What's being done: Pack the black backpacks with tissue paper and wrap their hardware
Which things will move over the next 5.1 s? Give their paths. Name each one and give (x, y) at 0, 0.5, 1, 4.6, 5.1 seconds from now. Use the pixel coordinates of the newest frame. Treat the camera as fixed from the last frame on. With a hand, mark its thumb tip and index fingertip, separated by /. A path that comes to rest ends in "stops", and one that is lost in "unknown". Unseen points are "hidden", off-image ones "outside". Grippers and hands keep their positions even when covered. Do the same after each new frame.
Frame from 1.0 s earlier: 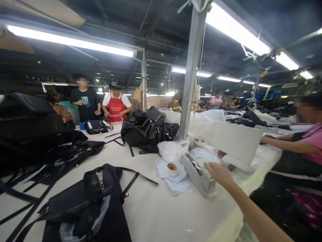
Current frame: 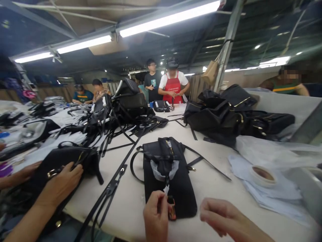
black backpack with gold hardware: (168, 176) (165, 174) (166, 173) (141, 171) (131, 186)
white tissue paper strip: (166, 195) (166, 193) (165, 202) hidden hidden
left hand: (168, 194)/(168, 200) (165, 198)/(168, 201) (166, 194)/(167, 196) (65, 172)/(77, 170) unknown
right hand: (191, 210)/(201, 222) (164, 192)/(169, 201) (168, 194)/(169, 202) (162, 159)/(159, 170) (146, 174)/(144, 176)

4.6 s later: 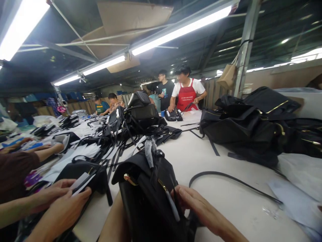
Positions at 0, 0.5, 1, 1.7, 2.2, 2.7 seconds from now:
black backpack with gold hardware: (151, 198) (140, 220) (144, 219) (162, 192) stops
white tissue paper strip: (172, 204) (172, 204) (149, 221) (153, 193) stops
right hand: (176, 188)/(173, 202) (158, 205)/(155, 206) (155, 213)/(162, 223) (160, 204)/(160, 206) (157, 202)/(151, 211) (155, 192)/(153, 196)

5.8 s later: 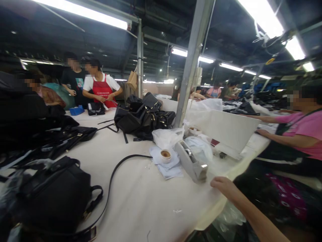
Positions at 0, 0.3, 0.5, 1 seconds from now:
black backpack with gold hardware: hidden (43, 230) (29, 235) (39, 232)

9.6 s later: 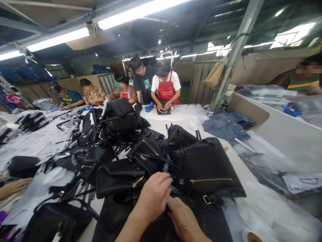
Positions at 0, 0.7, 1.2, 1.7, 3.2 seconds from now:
black backpack with gold hardware: (126, 178) (123, 181) (124, 186) (120, 196) (116, 199)
black backpack with bundled straps: (136, 222) (136, 222) (167, 200) (176, 200) (123, 233)
left hand: (165, 189)/(169, 184) (163, 170)/(162, 172) (159, 167)/(162, 174) (168, 201)/(168, 210) (152, 190)/(155, 193)
right hand: (174, 216)/(161, 196) (174, 180)/(170, 177) (166, 167)/(165, 169) (164, 174)/(167, 177) (157, 175)/(164, 184)

